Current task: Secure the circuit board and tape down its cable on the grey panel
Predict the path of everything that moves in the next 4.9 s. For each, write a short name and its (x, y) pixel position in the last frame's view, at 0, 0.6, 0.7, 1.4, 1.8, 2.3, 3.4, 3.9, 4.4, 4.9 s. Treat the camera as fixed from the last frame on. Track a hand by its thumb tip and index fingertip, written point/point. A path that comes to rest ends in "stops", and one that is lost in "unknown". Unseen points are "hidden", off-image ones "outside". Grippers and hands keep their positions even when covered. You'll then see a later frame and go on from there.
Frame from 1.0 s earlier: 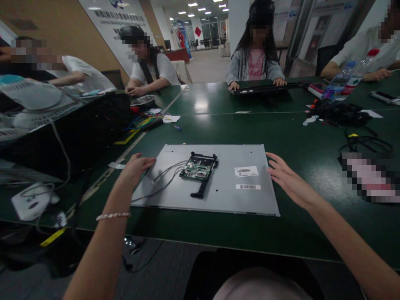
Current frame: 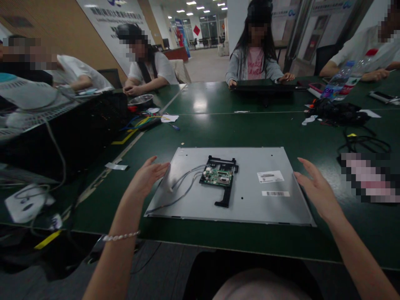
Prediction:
grey metal panel: (231, 182) (240, 185) (241, 185) (244, 186) (252, 187) (259, 189) stops
green circuit board in black bracket with cables: (219, 174) (228, 176) (229, 176) (232, 177) (240, 179) (247, 179) stops
left hand: (163, 166)/(157, 157) (171, 167)/(163, 157) (172, 167)/(165, 157) (176, 173)/(168, 163) (185, 172)/(176, 163) (189, 172)/(181, 162) (190, 173)/(179, 161) (190, 172)/(179, 162) (187, 172)/(178, 162) (186, 173)/(176, 163)
right hand: (298, 175)/(300, 158) (302, 176)/(302, 162) (304, 176)/(304, 162) (311, 176)/(313, 160) (311, 179)/(317, 160) (298, 180)/(304, 169) (258, 192)/(257, 160) (262, 189)/(262, 155) stops

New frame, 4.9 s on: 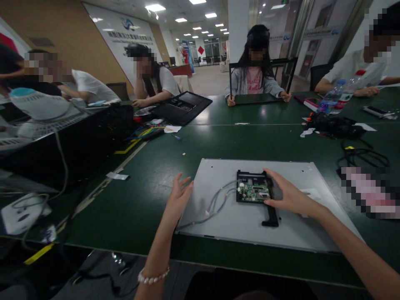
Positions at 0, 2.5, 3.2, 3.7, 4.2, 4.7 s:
left hand: (192, 184)/(183, 173) (140, 168)/(136, 171) (141, 171)/(139, 168) (146, 171)/(137, 170) (139, 169)/(135, 164) unknown

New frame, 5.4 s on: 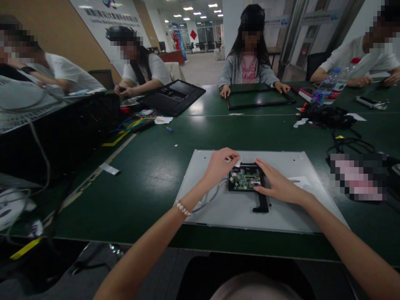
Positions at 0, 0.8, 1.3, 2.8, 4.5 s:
left hand: (238, 158)/(239, 159) (237, 156)/(242, 156) (239, 157)/(240, 158) (237, 159)/(240, 154) (132, 170)/(124, 167)

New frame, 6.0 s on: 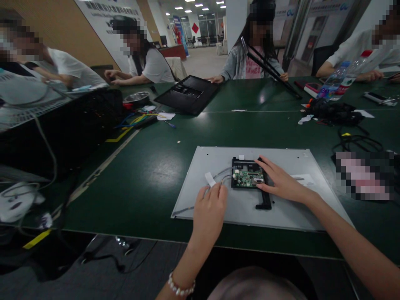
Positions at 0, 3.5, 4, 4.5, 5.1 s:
long white tape strip: (211, 180) (220, 182) stops

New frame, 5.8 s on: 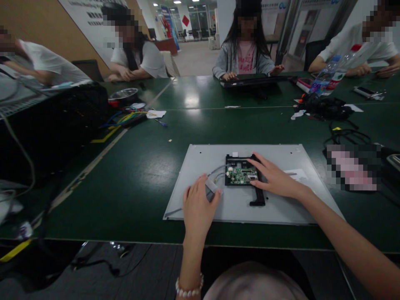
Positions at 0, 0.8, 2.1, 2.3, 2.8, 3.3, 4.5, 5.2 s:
grey metal panel: (248, 181) (248, 181) (248, 181) (248, 181) (248, 181) (248, 181) (237, 184) (220, 182)
green circuit board in black bracket with cables: (242, 173) (241, 173) (241, 174) (242, 174) (242, 174) (243, 176) (230, 176) (214, 174)
long white tape strip: (213, 186) (211, 184) (211, 186) (211, 186) (211, 186) (211, 188) (196, 189) (182, 190)
small white tape piece: (235, 154) (235, 154) (235, 154) (235, 154) (235, 154) (235, 154) (224, 156) (209, 155)
left hand: (216, 191)/(210, 178) (213, 189)/(211, 184) (215, 192)/(207, 178) (216, 193)/(208, 178) (216, 192)/(207, 177) (207, 192)/(206, 180) (222, 211)/(230, 202) (230, 214)/(235, 203)
right hand: (253, 183)/(247, 160) (252, 183)/(247, 161) (252, 183)/(248, 161) (252, 183)/(248, 162) (252, 183)/(248, 160) (263, 180)/(261, 156) (276, 196)/(273, 177) (255, 192)/(254, 174)

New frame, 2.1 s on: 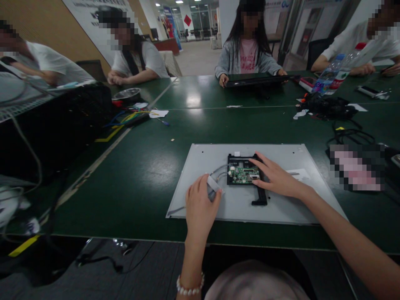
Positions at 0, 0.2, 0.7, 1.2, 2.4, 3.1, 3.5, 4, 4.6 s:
grey metal panel: (251, 180) (251, 180) (251, 180) (251, 180) (239, 183) (223, 180) (223, 177) (224, 175) (217, 173)
green circuit board in black bracket with cables: (244, 172) (244, 173) (244, 172) (246, 174) (232, 174) (216, 172) (216, 171) (216, 169) (211, 167)
long white tape strip: (214, 184) (214, 184) (214, 184) (214, 186) (199, 187) (185, 188) (185, 186) (186, 183) (180, 178)
small white tape piece: (237, 153) (237, 153) (237, 153) (237, 153) (226, 155) (212, 154) (212, 153) (212, 151) (208, 150)
left hand: (217, 190)/(209, 176) (218, 191)/(210, 176) (219, 190)/(210, 175) (211, 190)/(209, 178) (225, 208)/(233, 200) (233, 211)/(238, 201) (236, 211)/(241, 199) (237, 208)/(241, 197) (233, 201)/(237, 192)
right hand: (255, 182)/(250, 160) (255, 182)/(250, 160) (255, 182)/(251, 159) (266, 178)/(263, 155) (279, 195)/(275, 176) (257, 190)/(256, 173) (259, 195)/(254, 177) (274, 180)/(273, 166) (266, 186)/(265, 166)

